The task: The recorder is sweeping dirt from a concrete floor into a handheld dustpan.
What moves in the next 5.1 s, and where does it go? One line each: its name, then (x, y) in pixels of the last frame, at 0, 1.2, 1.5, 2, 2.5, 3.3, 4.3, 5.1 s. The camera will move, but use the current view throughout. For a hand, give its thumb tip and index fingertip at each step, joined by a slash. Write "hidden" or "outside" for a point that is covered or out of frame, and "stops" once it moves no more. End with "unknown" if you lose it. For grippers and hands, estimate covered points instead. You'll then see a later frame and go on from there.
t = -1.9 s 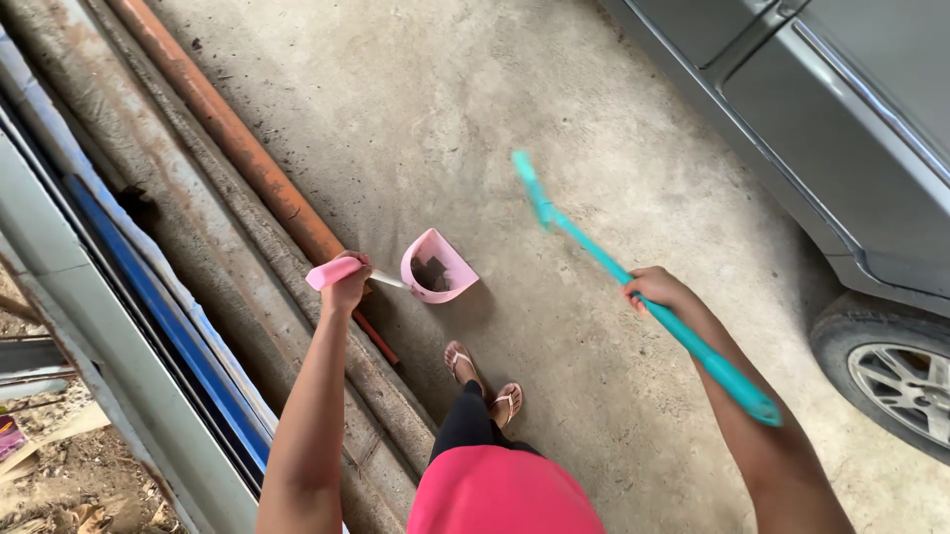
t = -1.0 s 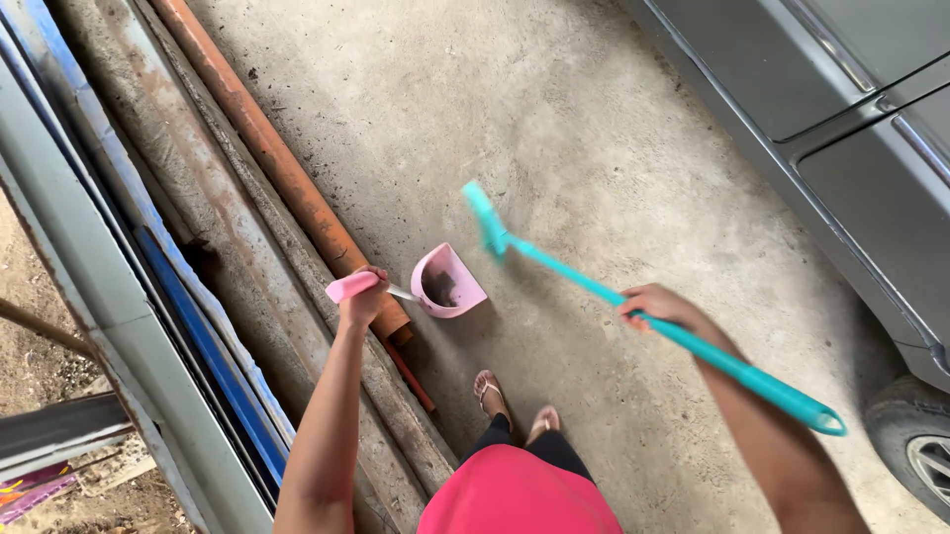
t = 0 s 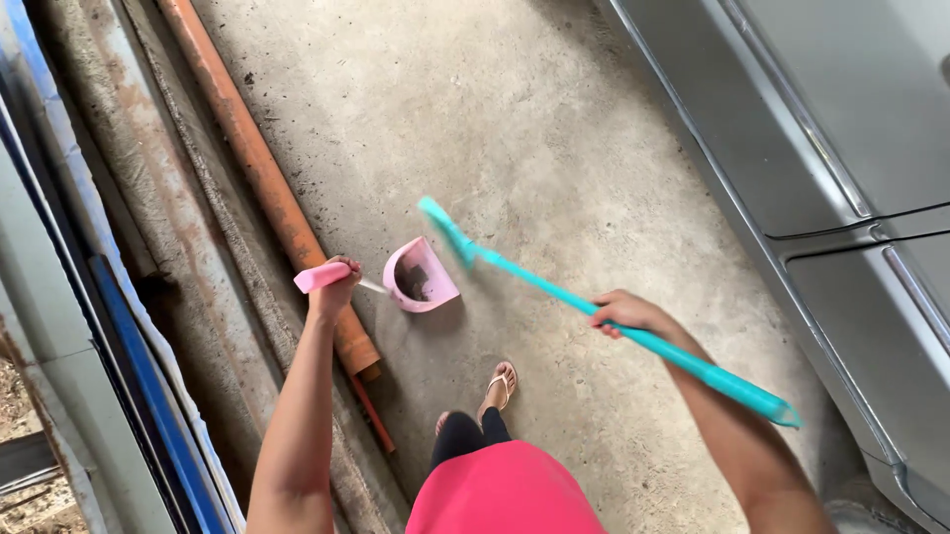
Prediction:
pink long-handled dustpan: (413, 279) (472, 149) (447, 141) (437, 148) (483, 102) (501, 93) (425, 138) (296, 87)
teal plastic broom: (574, 301) (625, 214) (637, 202) (550, 200) (671, 132) (647, 77) (546, 99) (454, 183)
left hand: (361, 273)/(354, 270) (423, 136)/(420, 130) (403, 129)/(402, 123) (401, 128)/(398, 121) (436, 86)/(433, 79) (453, 107)/(450, 103) (371, 154)/(369, 167) (269, 178)/(272, 184)
right hand: (590, 322)/(589, 322) (636, 236)/(633, 224) (628, 224)/(628, 226) (566, 219)/(557, 215) (666, 151)/(665, 154) (670, 89)/(661, 83) (560, 110)/(560, 114) (476, 177)/(484, 173)

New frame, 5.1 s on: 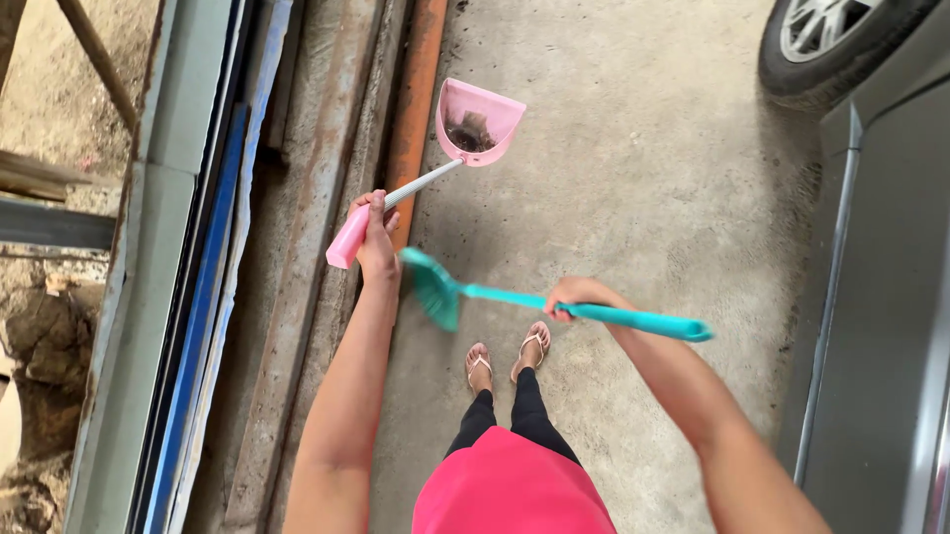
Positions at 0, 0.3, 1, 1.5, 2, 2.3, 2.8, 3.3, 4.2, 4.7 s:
pink long-handled dustpan: (471, 139) (450, 132) (451, 129) (440, 124) (440, 143) (425, 137) (442, 150) (454, 158) (465, 196) (466, 193)
teal plastic broom: (527, 301) (576, 239) (524, 243) (547, 294) (518, 261) (539, 305) (578, 256) (540, 291) (578, 302) (573, 347)
left hand: (377, 195)/(376, 197) (352, 196)/(353, 196) (349, 196)/(351, 196) (346, 195)/(348, 196) (335, 214)/(336, 213) (328, 216)/(330, 217) (336, 221)/(337, 219) (344, 214)/(347, 214) (355, 209)/(357, 211) (362, 203)/(364, 206)
right hand: (550, 315)/(559, 318) (584, 256)/(590, 261) (538, 247)/(544, 251) (564, 295)/(570, 302) (518, 273)/(525, 279) (555, 305)/(563, 314) (583, 273)/(587, 278) (546, 307)/(551, 311) (579, 326)/(581, 332) (582, 358)/(588, 363)

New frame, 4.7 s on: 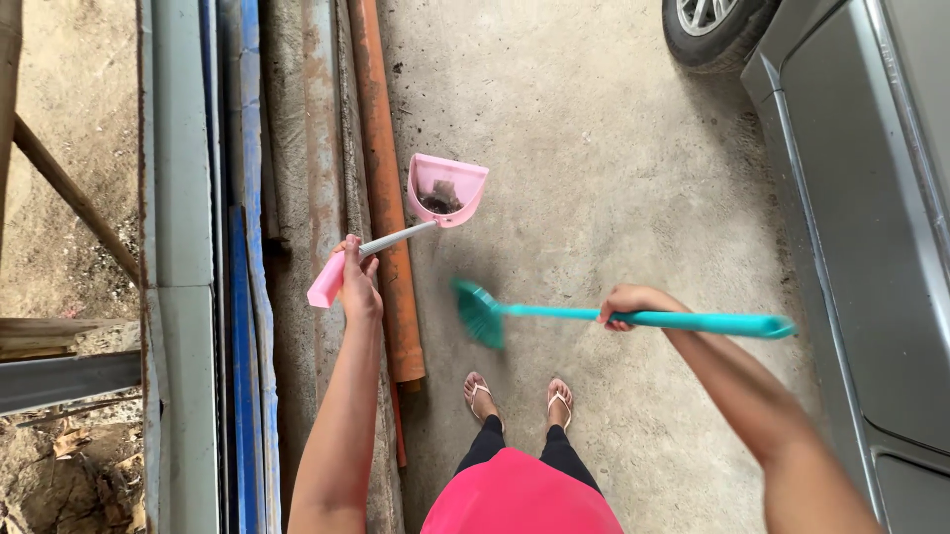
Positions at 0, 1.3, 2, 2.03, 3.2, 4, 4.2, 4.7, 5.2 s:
pink long-handled dustpan: (442, 202) (468, 156) (472, 86) (471, 88) (519, 90) outside outside outside outside
teal plastic broom: (585, 314) (601, 265) (584, 161) (591, 152) (638, 69) (595, 66) (553, 108) (575, 63) (569, 100)
left hand: (350, 240)/(351, 243) (363, 206)/(364, 208) (405, 135)/(403, 141) (407, 133)/(405, 140) (499, 80)/(493, 97) (402, 45)/(410, 55) (396, 51)/(402, 58) (387, 63)/(395, 72) (397, 50)/(406, 63)
right hand: (597, 322)/(603, 325) (607, 276)/(614, 282) (589, 176)/(596, 178) (595, 168)/(600, 170) (644, 79)/(645, 84) (606, 60)/(614, 57) (559, 102)/(564, 101) (586, 67)/(593, 67) (578, 112)/(584, 111)

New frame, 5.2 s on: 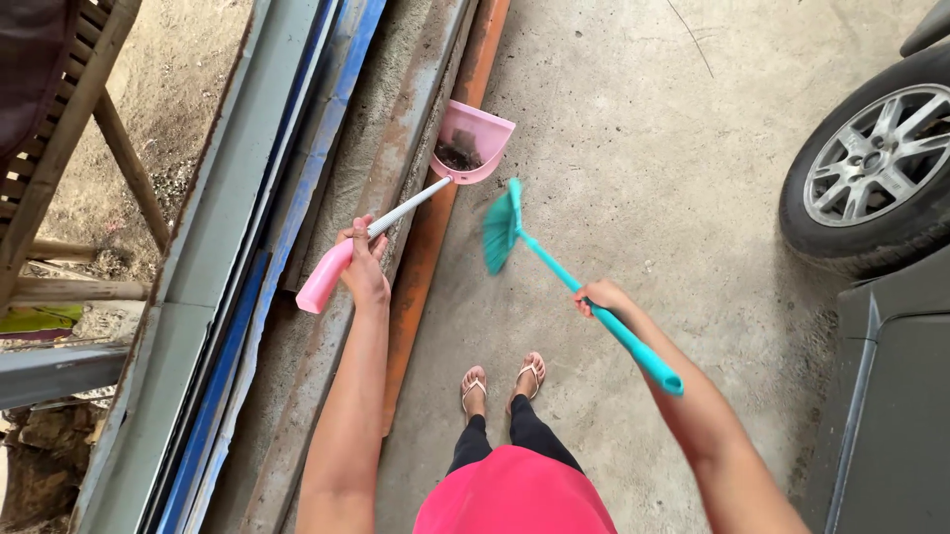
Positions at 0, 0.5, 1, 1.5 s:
pink long-handled dustpan: (462, 157) (471, 163) (481, 164) (484, 173)
teal plastic broom: (568, 280) (554, 311) (586, 326) (617, 299)
right hand: (572, 298)/(578, 301) (559, 323)/(565, 329) (593, 337)/(599, 342) (623, 322)/(629, 328)

